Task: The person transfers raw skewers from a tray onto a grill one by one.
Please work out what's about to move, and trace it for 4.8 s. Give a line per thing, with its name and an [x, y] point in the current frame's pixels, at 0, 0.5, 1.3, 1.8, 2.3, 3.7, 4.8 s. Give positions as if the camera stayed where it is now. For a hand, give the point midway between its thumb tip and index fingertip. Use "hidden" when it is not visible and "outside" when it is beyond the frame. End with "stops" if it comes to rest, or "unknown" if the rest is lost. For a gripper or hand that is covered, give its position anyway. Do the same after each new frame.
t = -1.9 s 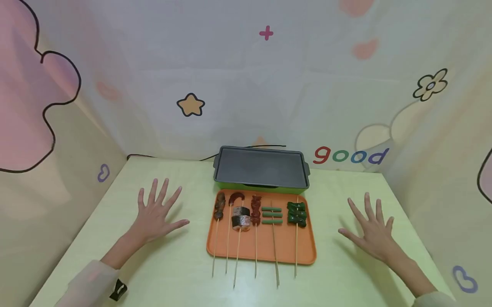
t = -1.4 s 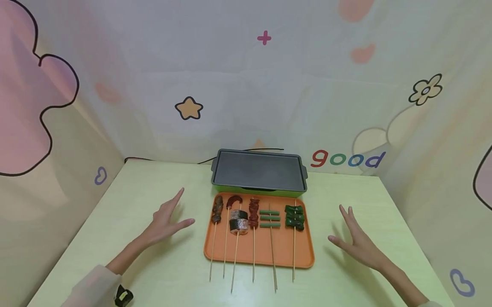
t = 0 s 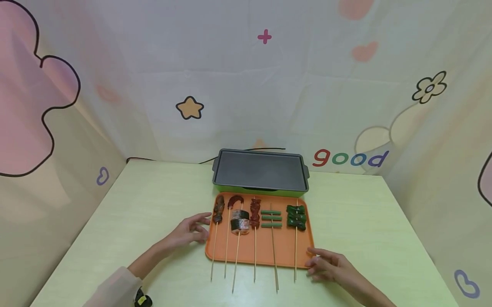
green pepper skewer: [297, 219] [297, 219] [298, 220] [284, 220] [278, 217] [293, 172] [294, 170]
right hand: [308, 246] [299, 256] [300, 262] [304, 265] [301, 265] [295, 206] [295, 220]

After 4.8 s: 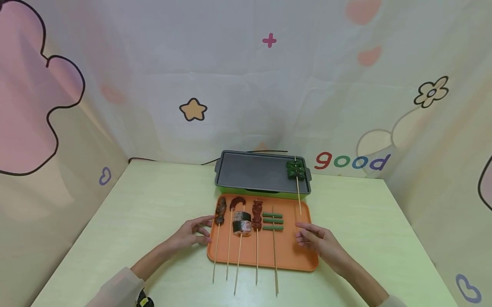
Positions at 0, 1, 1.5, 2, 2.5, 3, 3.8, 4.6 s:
green bean skewer: [273, 222] [273, 222] [274, 221] [273, 216] [273, 207] [278, 184] [276, 171] [277, 168]
right hand: [297, 222] [280, 260] [279, 264] [285, 265] [289, 262] [282, 237] [276, 211] [281, 206]

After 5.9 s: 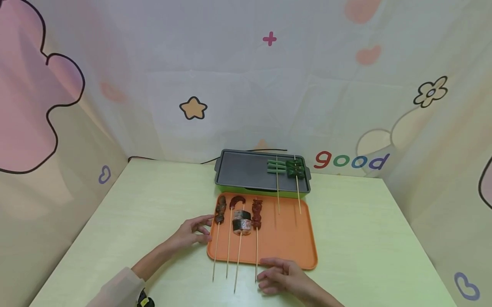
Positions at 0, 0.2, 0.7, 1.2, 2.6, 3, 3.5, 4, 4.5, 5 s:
red meat skewer: [257, 217] [257, 217] [258, 217] [257, 217] [258, 172] stops
right hand: [263, 259] [261, 259] [262, 257] [264, 257] [260, 218] [258, 209] [260, 206] [263, 216] [289, 238] [309, 231]

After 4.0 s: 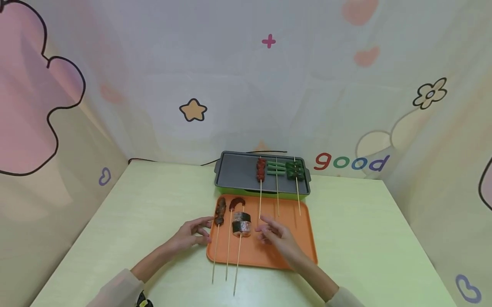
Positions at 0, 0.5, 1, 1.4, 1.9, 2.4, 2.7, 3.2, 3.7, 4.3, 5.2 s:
brown meat skewer: [220, 213] [220, 213] [220, 213] [220, 213] [220, 213] [220, 213] [227, 210] [209, 206] [199, 183] [224, 165] [226, 164]
left hand: [218, 223] [218, 224] [217, 224] [212, 245] [219, 255] [220, 255] [217, 256] [209, 248] [209, 222] [225, 204] [221, 199]
right hand: [263, 217] [289, 240] [309, 232] stops

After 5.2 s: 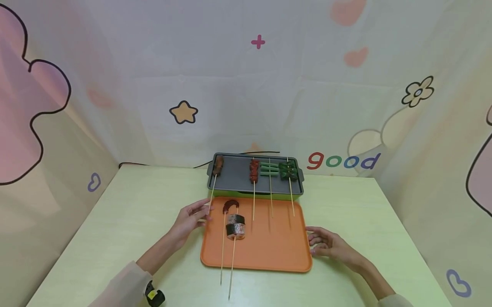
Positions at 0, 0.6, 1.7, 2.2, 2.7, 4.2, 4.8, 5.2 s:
curved dark red sausage skewer: [229, 203] [229, 203] [228, 203] [230, 200] [241, 188] [229, 159] stops
left hand: [214, 201] [219, 248] [227, 257] [224, 258] [226, 254] [229, 205] [227, 241] [230, 268]

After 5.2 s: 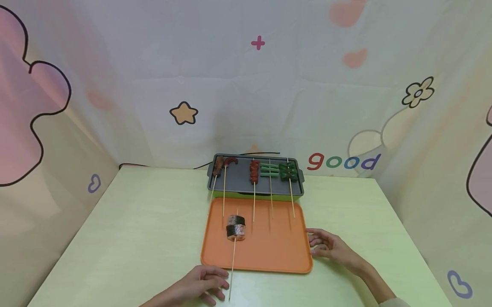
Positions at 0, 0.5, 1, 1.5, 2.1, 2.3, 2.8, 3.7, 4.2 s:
seaweed-wrapped roll skewer: [236, 228] [235, 227] [236, 221] [238, 214] [238, 213] [235, 204] [238, 182] [240, 175] [240, 174]
left hand: [231, 270] [236, 275] [235, 262] [234, 260] [232, 260] [232, 254] [240, 226] [242, 210] [240, 210]

